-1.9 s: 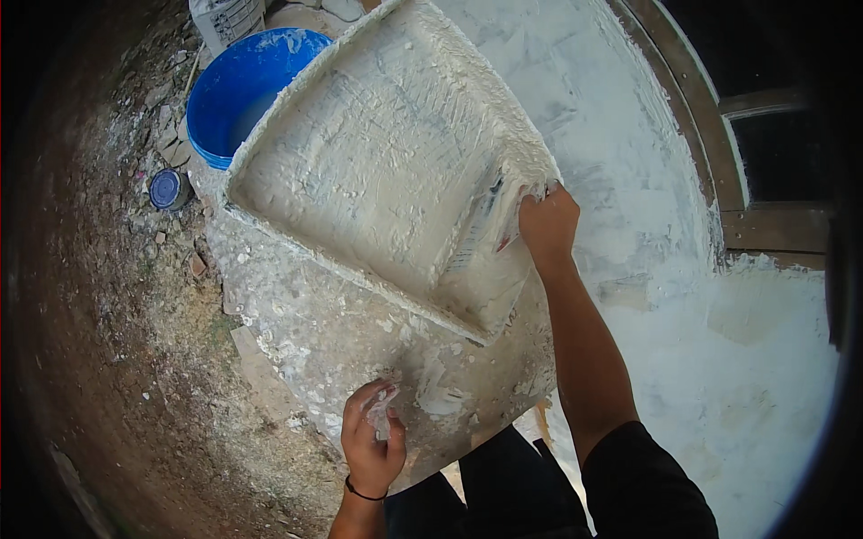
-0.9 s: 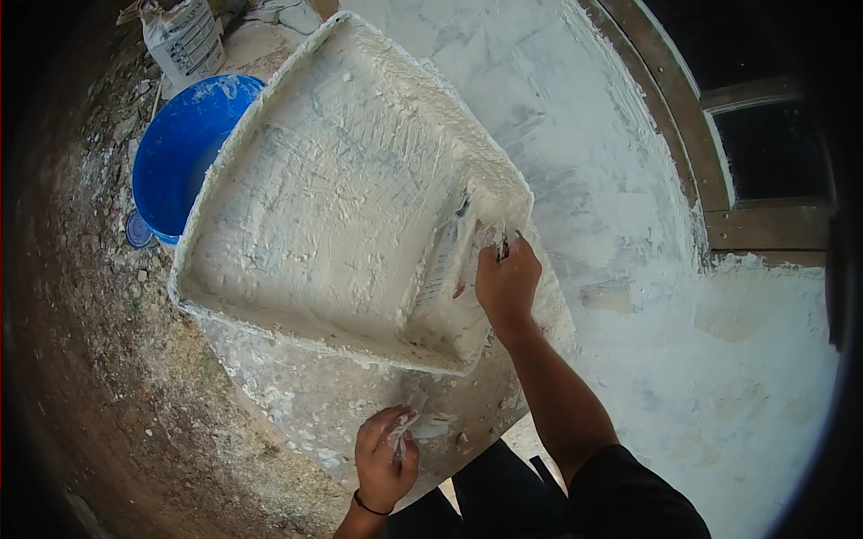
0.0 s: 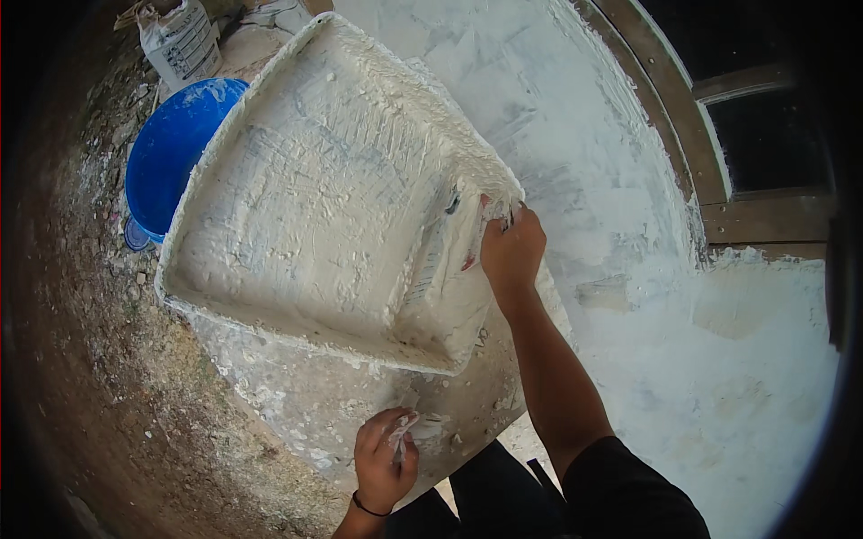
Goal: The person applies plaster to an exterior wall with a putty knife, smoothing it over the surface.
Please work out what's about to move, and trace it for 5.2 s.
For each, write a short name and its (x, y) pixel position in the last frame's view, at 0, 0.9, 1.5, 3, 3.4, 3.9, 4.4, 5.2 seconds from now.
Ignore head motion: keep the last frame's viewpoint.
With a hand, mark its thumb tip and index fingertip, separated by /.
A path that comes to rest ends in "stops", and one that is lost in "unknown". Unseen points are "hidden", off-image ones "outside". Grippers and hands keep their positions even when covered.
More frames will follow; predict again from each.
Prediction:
red plaster-covered putty knife: (488, 226) (447, 249) (438, 260) (436, 260) (426, 300) (446, 305) (431, 280) (452, 278)
left hand: (408, 437)/(411, 418) (402, 447)/(411, 430) (415, 448)/(417, 431) (427, 431)/(431, 410) (440, 434)/(443, 412) unknown
right hand: (500, 225)/(510, 208) (450, 258)/(458, 236) (449, 270)/(455, 258) (479, 287)/(479, 279) (464, 341)/(462, 336) (479, 338)/(471, 338) (466, 283)/(444, 294) (469, 269)/(444, 277)

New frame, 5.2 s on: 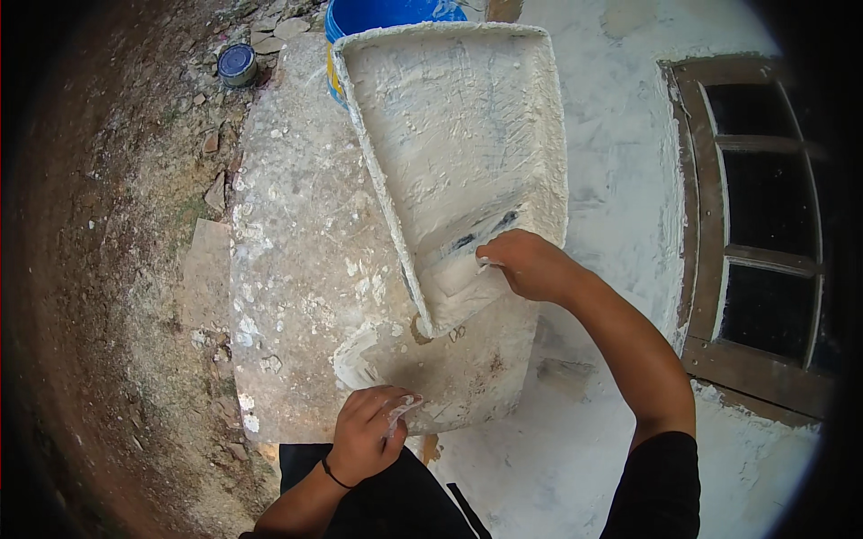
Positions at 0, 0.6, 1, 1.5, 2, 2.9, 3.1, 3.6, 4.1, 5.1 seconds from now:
red plaster-covered putty knife: (483, 261) (497, 238) (522, 229) (526, 267) (641, 481) outside outside outside hidden hidden
left hand: (398, 420)/(416, 401) (407, 416)/(421, 399) (414, 418)/(430, 402) (422, 399)/(436, 381) outside/(468, 510) unknown
right hand: (500, 265)/(478, 256) (518, 233)/(490, 216) (537, 222)/(531, 197) (539, 291)/(549, 262) (615, 515)/(641, 488) outside outside unknown

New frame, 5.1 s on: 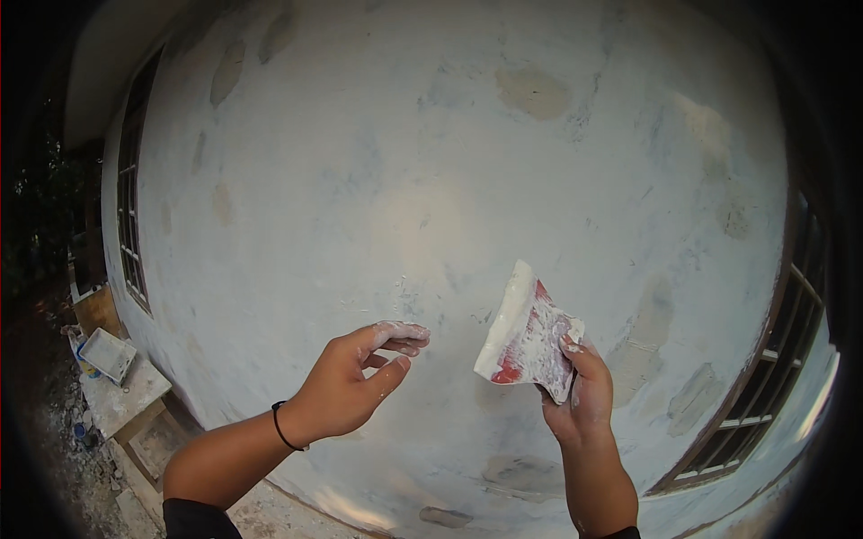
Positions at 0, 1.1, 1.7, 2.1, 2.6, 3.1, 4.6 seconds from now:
red plaster-covered putty knife: (534, 337) (646, 170) (662, 44) (655, 20) (636, 10) (609, 18) (640, 13)
left hand: (406, 365)/(424, 335) (442, 231)/(474, 206) (538, 148)/(558, 131) (548, 117)/(568, 102) (515, 149)/(538, 145) (481, 158)/(491, 161) (535, 165)/(552, 169)
right hand: (568, 338)/(554, 315) (687, 171)/(675, 175) (688, 43)/(684, 45) (670, 7)/(671, 9) outside outside (657, 7)/(676, 22)

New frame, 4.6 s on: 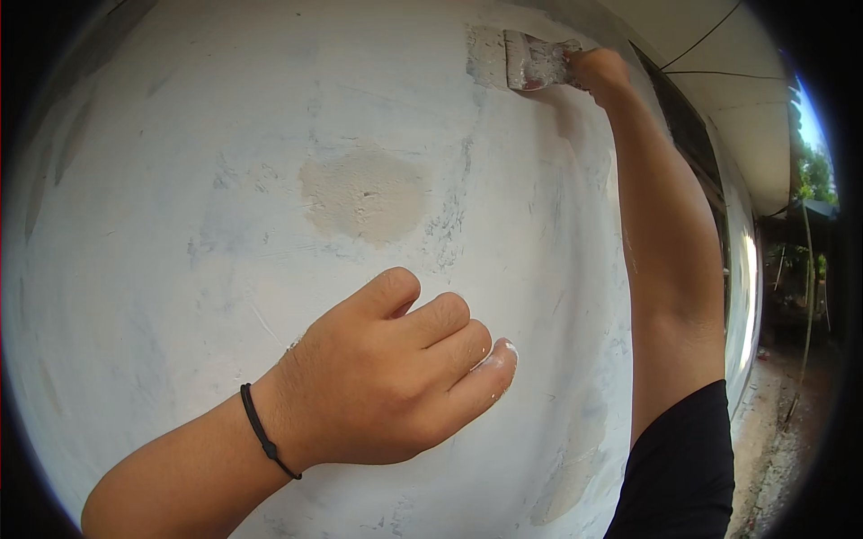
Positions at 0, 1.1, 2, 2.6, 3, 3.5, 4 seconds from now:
red plaster-covered putty knife: (539, 62) (505, 46) (542, 48) (495, 39) (517, 32) (534, 55) (518, 42)
left hand: (456, 354)/(487, 357) (394, 342)/(420, 343) (418, 358)/(440, 359) (373, 356)/(395, 356) (393, 365)/(421, 365) (411, 377)/(437, 377) (372, 380)/(397, 381)
right hand: (566, 52)/(583, 68) outside (563, 17)/(564, 23) outside (545, 8)/(543, 15) (561, 38)/(567, 54) (534, 5)/(549, 11)

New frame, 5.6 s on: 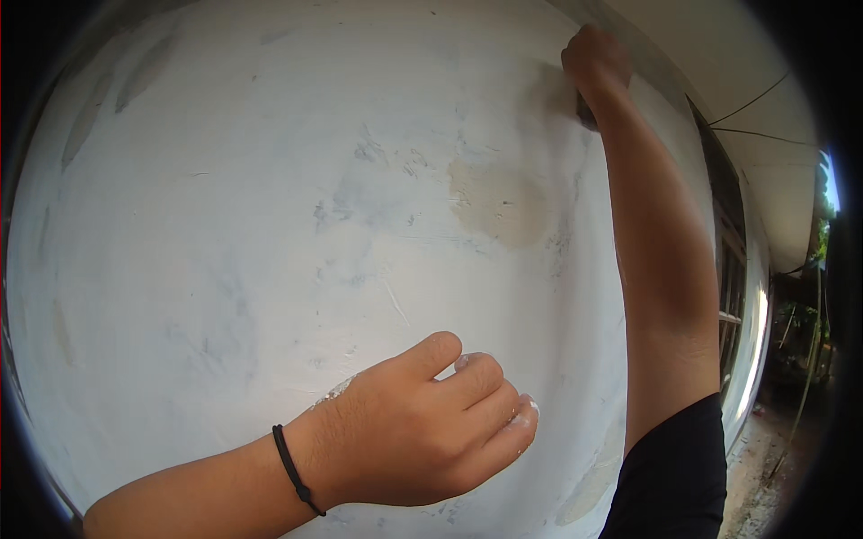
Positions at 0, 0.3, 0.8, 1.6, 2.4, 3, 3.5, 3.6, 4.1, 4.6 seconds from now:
red plaster-covered putty knife: (584, 108) (588, 83) (592, 90) (616, 80) (578, 70) (608, 106) (598, 91) (580, 108) (569, 97) (598, 104)
left hand: (484, 409)/(504, 410) (466, 428)/(486, 428) (531, 418)/(548, 416) (529, 418)/(546, 419) (486, 421)/(496, 422) (535, 422)/(553, 419) (530, 434)/(547, 431) (512, 436)/(530, 433) (460, 437)/(478, 440) (503, 441)/(522, 429)
right hand: (580, 47)/(584, 48) (533, 43)/(532, 43) (620, 76)/(622, 91) (637, 56)/(647, 70) (600, 49)/(605, 53) (635, 101)/(642, 115) (610, 56)/(616, 61) (585, 53)/(590, 53) (577, 45)/(577, 47) (626, 95)/(627, 112)

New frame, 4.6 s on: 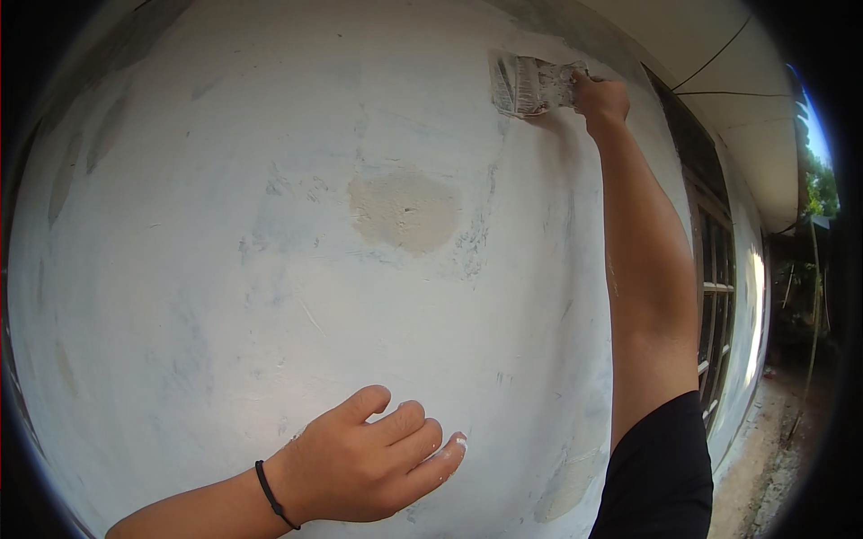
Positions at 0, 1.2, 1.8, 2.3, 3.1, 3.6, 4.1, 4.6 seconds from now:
red plaster-covered putty knife: (545, 86) (474, 103) (546, 94) (542, 74) (539, 62) (572, 79) (535, 78) (539, 64)
left hand: (427, 451)/(448, 440) (366, 440)/(391, 444) (442, 445)/(463, 443) (433, 451)/(451, 442) (371, 456)/(392, 449) (424, 460)/(442, 449) (403, 463)/(416, 464) (432, 471)/(453, 464)
right hand: (573, 72)/(578, 90) (469, 38)/(468, 43) (570, 87)/(587, 102) (563, 47)/(571, 57) (562, 43)/(570, 57) (594, 59)/(597, 75) (544, 43)/(558, 48) (556, 33)/(568, 42)

